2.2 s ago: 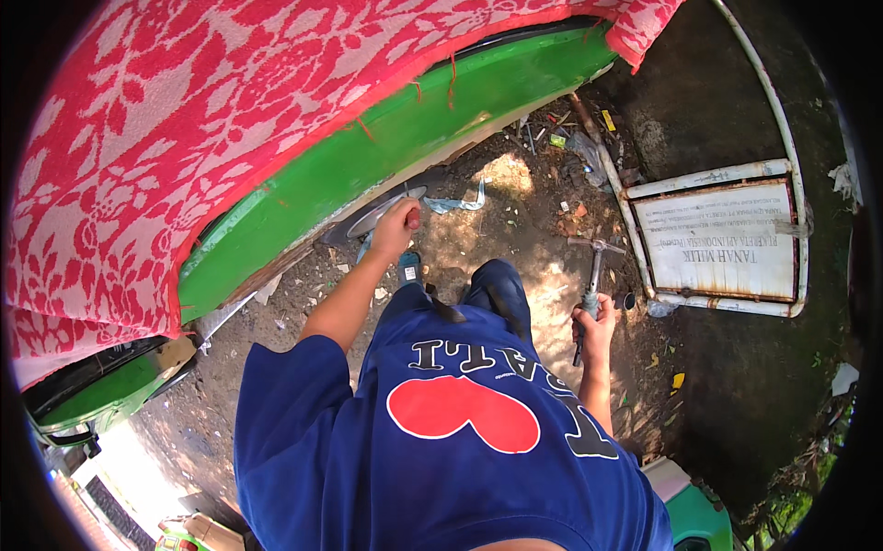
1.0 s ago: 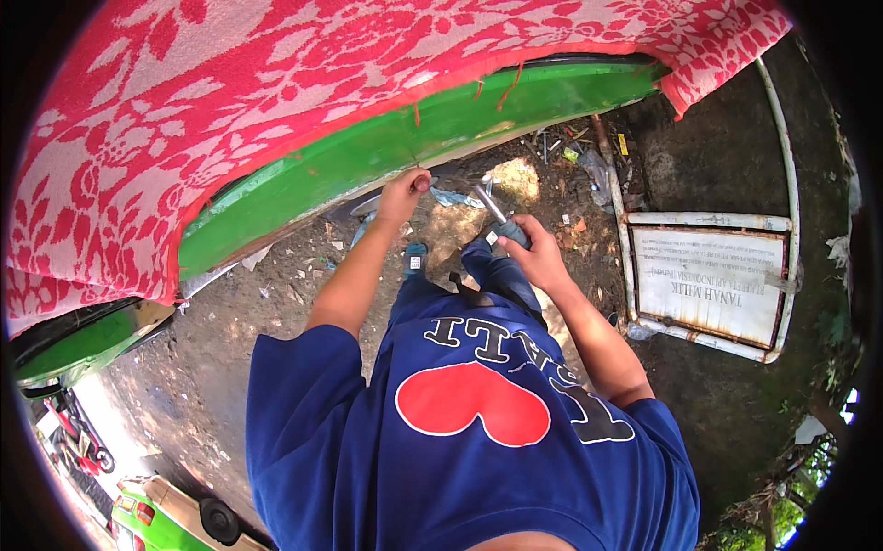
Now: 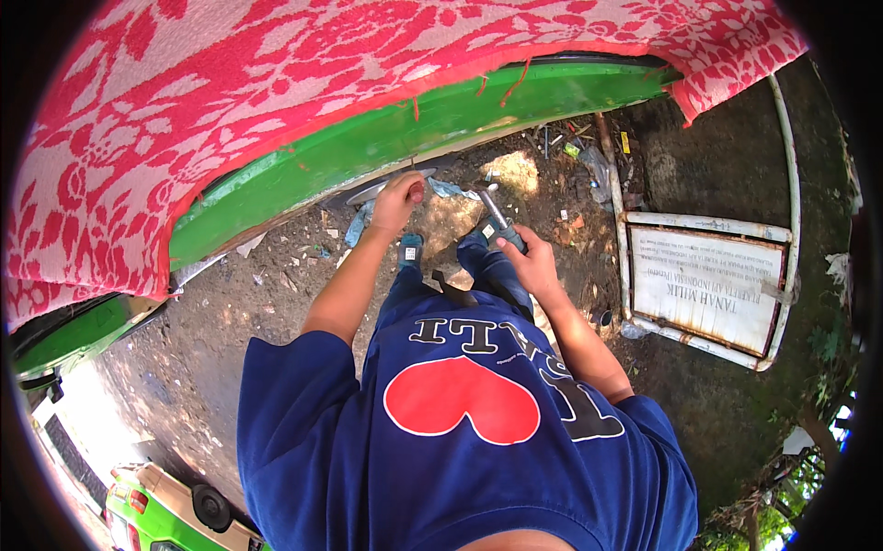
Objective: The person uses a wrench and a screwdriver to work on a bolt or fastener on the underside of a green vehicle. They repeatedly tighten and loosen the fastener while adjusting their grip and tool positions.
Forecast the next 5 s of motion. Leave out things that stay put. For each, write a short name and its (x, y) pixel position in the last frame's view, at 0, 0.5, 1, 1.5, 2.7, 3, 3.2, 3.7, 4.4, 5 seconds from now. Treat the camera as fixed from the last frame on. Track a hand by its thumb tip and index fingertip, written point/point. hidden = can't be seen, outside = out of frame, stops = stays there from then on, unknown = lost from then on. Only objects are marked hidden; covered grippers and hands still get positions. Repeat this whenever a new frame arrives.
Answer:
red-handled screwdriver: (415, 186) (417, 177) (412, 193) (416, 192) (416, 184) (418, 178) (420, 173) (421, 162) (409, 199) (412, 192)
metal hammer with gray grip: (504, 226) (477, 228) (493, 225) (485, 231) (460, 238) (473, 231) (467, 227) (466, 213) (496, 228) (500, 235)
left hand: (415, 195)/(420, 178) (416, 184)/(422, 172) (411, 205)/(418, 191) (418, 204)/(425, 192) (414, 198)/(421, 188) (416, 188)/(426, 177) (419, 181)/(426, 173) (422, 168)/(428, 162) (414, 213)/(415, 200) (415, 203)/(418, 193)
right hand: (500, 243)/(510, 231) (476, 249)/(481, 225) (491, 242)/(498, 231) (485, 249)/(492, 237) (460, 251)/(467, 230) (469, 245)/(476, 226) (465, 243)/(472, 226) (465, 225)/(471, 217) (491, 242)/(494, 236) (495, 250)/(497, 245)

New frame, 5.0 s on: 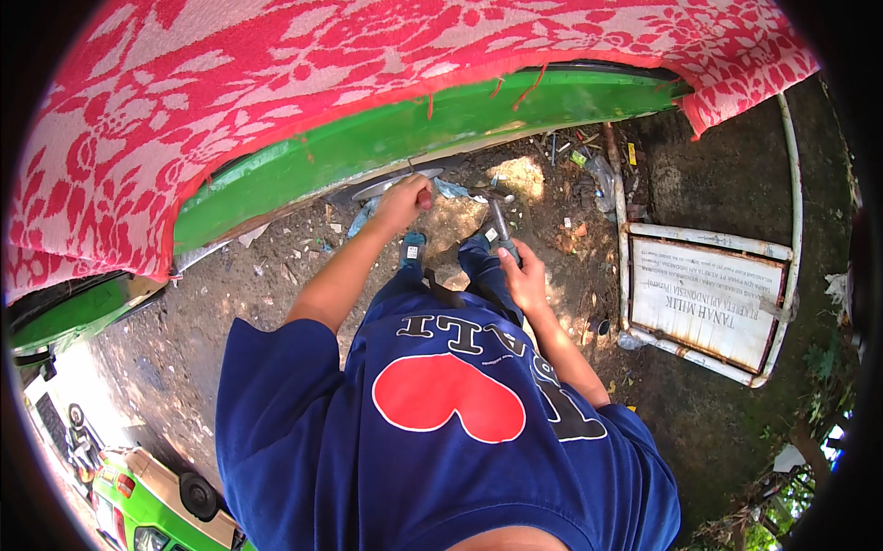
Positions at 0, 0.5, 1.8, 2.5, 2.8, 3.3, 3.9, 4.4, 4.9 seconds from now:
red-handled screwdriver: (419, 190) (420, 176) (452, 182) (460, 188) (450, 193) (454, 189) (437, 197) (437, 196) (447, 192)
metal hammer with gray grip: (505, 237) (490, 229) (525, 240) (526, 260) (514, 267) (493, 267) (470, 266) (467, 270) (457, 270)
left hand: (422, 201)/(426, 191) (421, 183)/(425, 173) (451, 193)/(462, 184) (463, 199)/(481, 198) (451, 203)/(469, 203) (457, 209)/(460, 202) (438, 214)/(443, 209) (436, 216)/(440, 209) (448, 210)/(452, 202)
right hand: (500, 252)/(502, 247) (491, 243)/(496, 227) (523, 255)/(528, 237) (522, 277)/(526, 262) (511, 280)/(514, 266) (487, 275)/(488, 265) (460, 276)/(463, 265) (459, 278)/(459, 267) (456, 276)/(455, 266)

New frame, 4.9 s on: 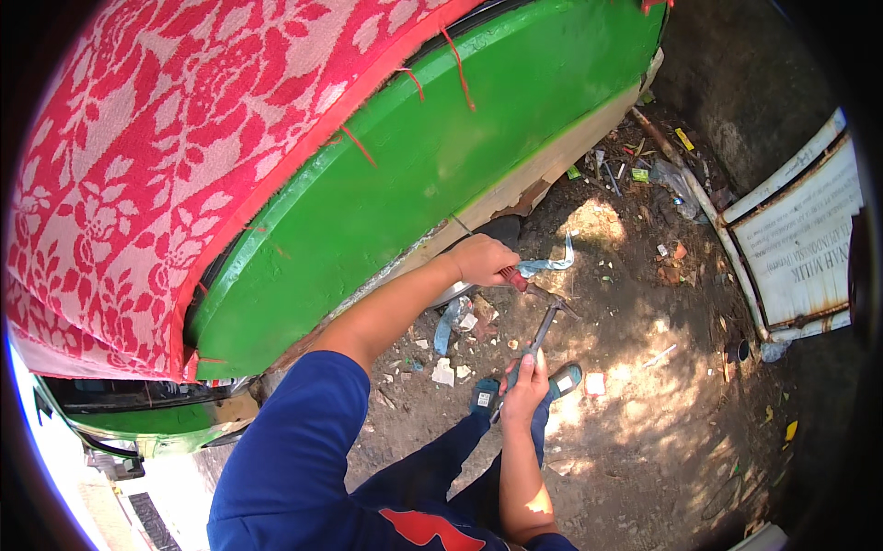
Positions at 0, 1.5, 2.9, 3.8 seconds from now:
red-handled screwdriver: (493, 259) (489, 246) (507, 236) (511, 213)
metal hammer with gray grip: (533, 347) (553, 333) (576, 308) (568, 275)
left hand: (501, 280)/(502, 269) (507, 267)/(498, 254) (526, 249)/(519, 240) (530, 229)/(520, 223)
right hand: (532, 356)/(529, 344) (546, 345)/(543, 330) (569, 318)/(565, 307) (559, 288)/(554, 279)

